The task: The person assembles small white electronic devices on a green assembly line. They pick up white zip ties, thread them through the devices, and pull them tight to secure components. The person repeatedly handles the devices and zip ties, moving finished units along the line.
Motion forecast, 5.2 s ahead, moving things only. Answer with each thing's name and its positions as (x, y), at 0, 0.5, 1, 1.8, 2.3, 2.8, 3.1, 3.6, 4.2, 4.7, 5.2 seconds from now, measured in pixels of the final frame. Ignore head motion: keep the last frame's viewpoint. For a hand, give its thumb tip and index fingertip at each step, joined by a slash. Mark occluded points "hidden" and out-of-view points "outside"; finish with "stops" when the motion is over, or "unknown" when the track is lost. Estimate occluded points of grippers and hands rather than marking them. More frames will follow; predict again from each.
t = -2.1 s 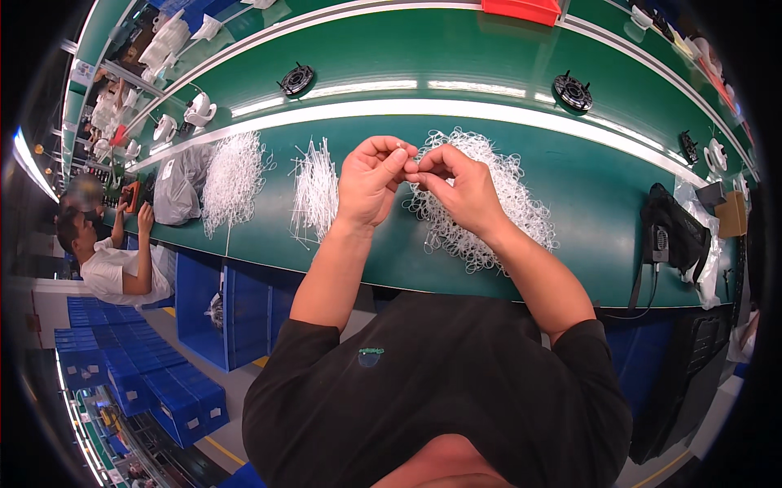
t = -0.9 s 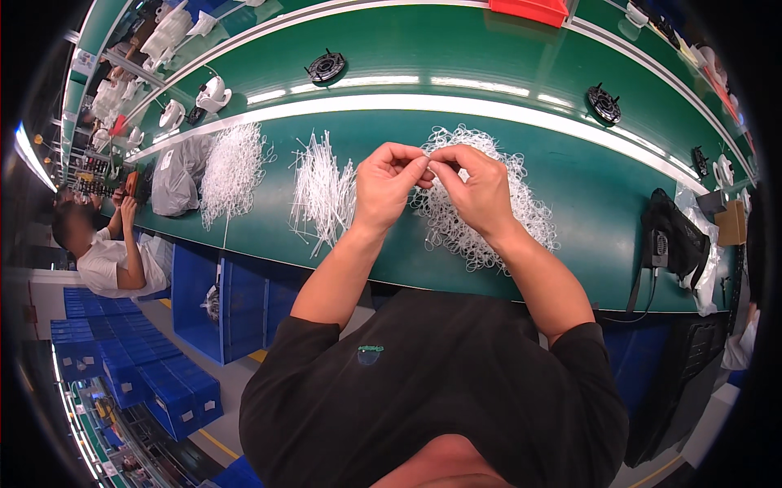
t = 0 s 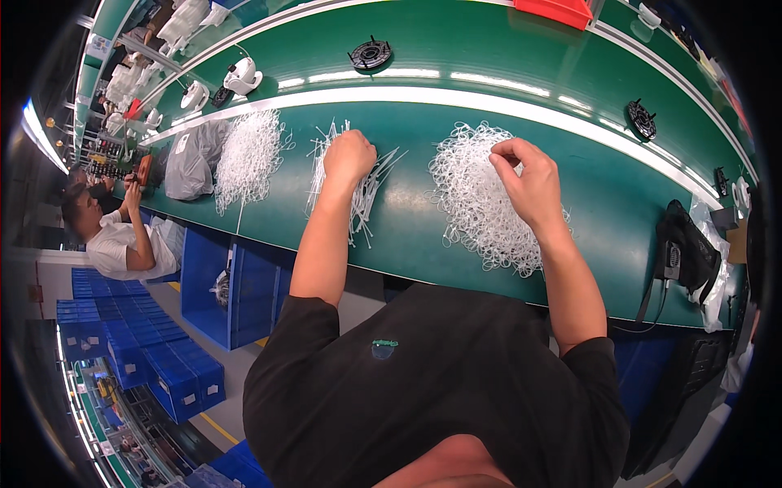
white zip tie: hidden (375, 134) (456, 155) (458, 156) (459, 158) (461, 165) (464, 170) hidden hidden hidden hidden
white zip tie: hidden hidden hidden hidden hidden hidden hidden hidden hidden (429, 154) (468, 158)
left hand: (370, 147)/(364, 148) (371, 116)/(374, 122) (440, 147)/(442, 142) (446, 151)/(446, 146) (445, 154)/(448, 149) (454, 164)/(455, 158) (460, 170)/(460, 164) (368, 154)/(362, 155) (373, 148)/(371, 146) (413, 129)/(416, 128) (457, 162)/(458, 155)
right hand: (496, 156)/(500, 153) (477, 159)/(482, 150) (464, 163)/(466, 154) (472, 164)/(471, 157) (473, 167)/(471, 159) (473, 168)/(473, 162) (472, 171)/(473, 165) (509, 160)/(512, 153) (501, 166)/(505, 160) (449, 177)/(455, 159) (478, 161)/(482, 151)

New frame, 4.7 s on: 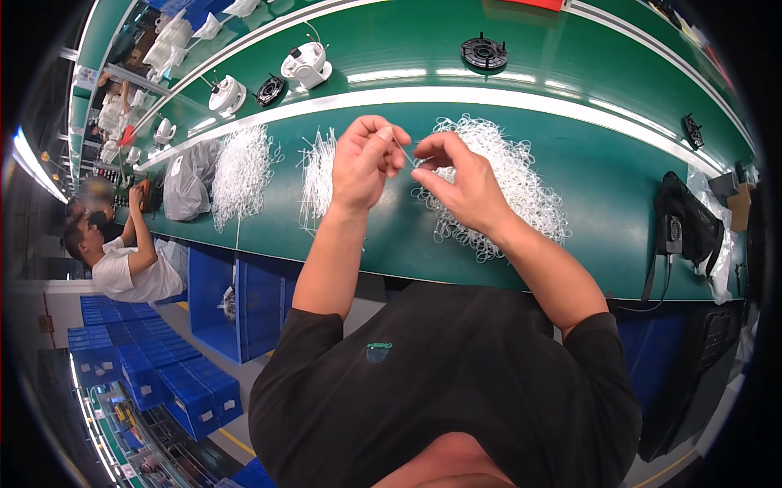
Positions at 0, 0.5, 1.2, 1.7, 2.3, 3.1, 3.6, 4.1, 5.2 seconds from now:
white zip tie: (402, 150) (439, 149) (443, 155) hidden hidden hidden hidden hidden hidden
white zip tie: hidden hidden hidden hidden (334, 129) (446, 149) (442, 150) (455, 157) hidden
left hand: (384, 129)/(387, 128) (430, 154)/(431, 148) (438, 160)/(439, 154) (341, 121)/(331, 127) (332, 117)/(328, 122) (440, 152)/(439, 146) (434, 148)/(434, 142) (443, 157)/(442, 150) (335, 126)/(328, 126)
right hand: (423, 170)/(427, 152) (447, 150)/(450, 140) (450, 159)/(450, 152) (494, 150)/(497, 142) (491, 153)/(495, 145) (456, 150)/(461, 135) (452, 158)/(453, 150) (463, 158)/(467, 151) (497, 155)/(502, 149)

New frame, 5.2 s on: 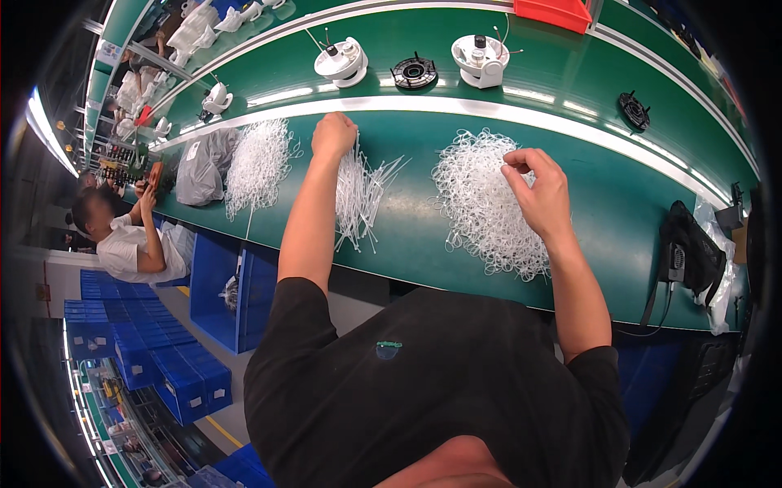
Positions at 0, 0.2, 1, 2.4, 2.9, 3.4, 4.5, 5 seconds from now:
white zip tie: hidden hidden hidden hidden hidden (436, 138) (494, 154) (503, 166)
left hand: (353, 128)/(347, 128) (359, 135)/(352, 133) (437, 140)/(438, 135) (435, 145)/(430, 143) (352, 130)/(344, 129) (419, 111)/(421, 115) (485, 152)/(485, 148) (498, 170)/(500, 157)
right hand: (507, 168)/(512, 163) (505, 169)/(510, 164) (455, 171)/(461, 160) (486, 164)/(490, 159) (503, 163)/(507, 158) (465, 163)/(472, 150) (503, 164)/(505, 157) (508, 166)/(518, 159)

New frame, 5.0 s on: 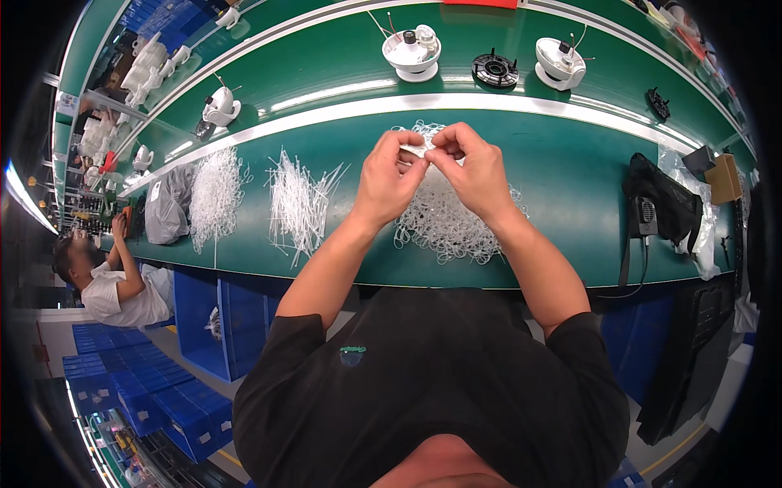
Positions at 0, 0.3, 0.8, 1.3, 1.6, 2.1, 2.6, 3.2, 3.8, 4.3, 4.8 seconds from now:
white round device housing: (560, 62) (560, 62) (560, 62) (560, 62) (560, 62) (623, 74) (621, 158) (615, 170) (639, 167) (656, 165) (662, 167)
white round device housing: (412, 52) (412, 52) (433, 46) (355, 95) (358, 105) stops
white zip tie: (426, 152) (429, 158) (367, 194) (365, 206) (376, 194) (394, 172) hidden hidden hidden (548, 97) (563, 118)
left hand: (424, 158)/(423, 145) (420, 160)/(421, 150) (357, 200)/(357, 194) (359, 210)/(359, 202) (357, 206)/(360, 198) (384, 177)/(389, 172) (534, 135)/(520, 134) (546, 158)/(534, 148) (543, 154)/(532, 145) (545, 101)/(544, 94) (558, 123)/(556, 121)
right hand: (430, 151)/(440, 142) (437, 141)/(445, 126) (451, 70)/(449, 60) (375, 118)/(369, 112) (437, 78)/(434, 63) (603, 85)/(602, 78) (582, 189)/(584, 186) (575, 146)/(570, 141) (569, 124)/(560, 126) stops

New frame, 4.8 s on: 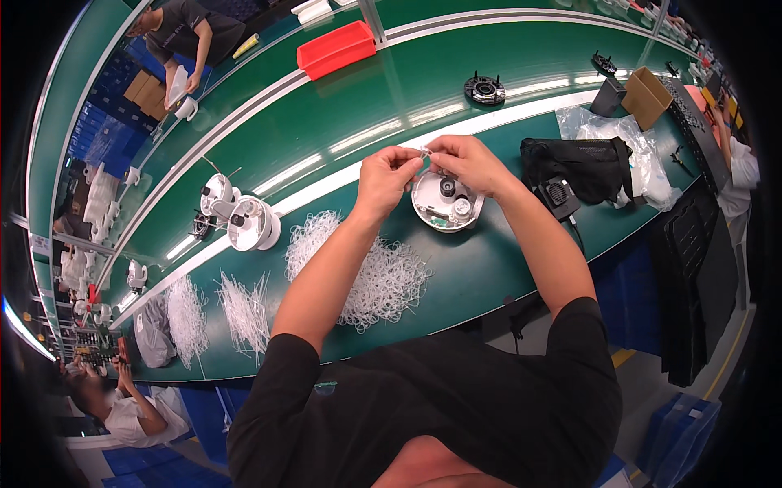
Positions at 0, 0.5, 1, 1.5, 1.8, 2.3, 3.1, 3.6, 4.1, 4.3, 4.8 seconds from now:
white round device housing: (447, 199) (447, 197) (446, 199) (445, 199) (423, 153) (407, 109) stops
white round device housing: (219, 196) (219, 196) (219, 196) (219, 196) (219, 196) (219, 196) (265, 168) (351, 184) (406, 206) stops
white zip tie: (424, 154) (435, 174) (433, 172) hidden hidden hidden hidden hidden hidden hidden hidden
left hand: (421, 161)/(420, 159) (432, 176)/(427, 175) (431, 179)/(425, 179) (424, 182)/(416, 180) (410, 152)/(414, 158) (329, 109)/(330, 117) (257, 167)/(263, 173) (337, 154)/(339, 162) (397, 176)/(393, 185) (364, 195)/(357, 194) (365, 211)/(362, 205)
right hand: (432, 157)/(426, 157) (442, 147)/(437, 153) (446, 178)/(445, 171) (455, 157)/(450, 152) (481, 142)/(476, 145) (470, 156)/(471, 154) (466, 155)/(468, 155) (403, 144)/(403, 140) (432, 149)/(428, 150) (436, 146)/(429, 144) (433, 155)/(428, 150)

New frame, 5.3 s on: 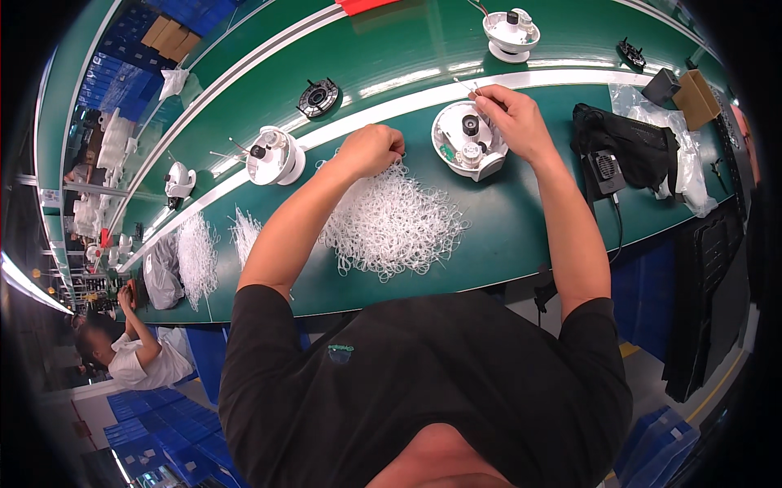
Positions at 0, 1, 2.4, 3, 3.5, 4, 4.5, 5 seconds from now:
white zip tie: hidden (408, 156) (465, 98) (464, 100) (477, 107) (476, 109) stops
left hand: (395, 158)/(395, 151) (403, 152)/(397, 150) (464, 101)/(461, 97) (466, 111)/(462, 109) (460, 119)/(465, 112) (458, 122)/(463, 115) (465, 122)/(461, 116) (453, 113)/(450, 108)
right hand: (480, 101)/(475, 96) (480, 101)/(476, 97) (475, 104)/(472, 102) (475, 106)/(471, 101) (492, 90)/(486, 93) (486, 118)/(487, 111) (479, 125)/(482, 116) (494, 125)/(492, 116)

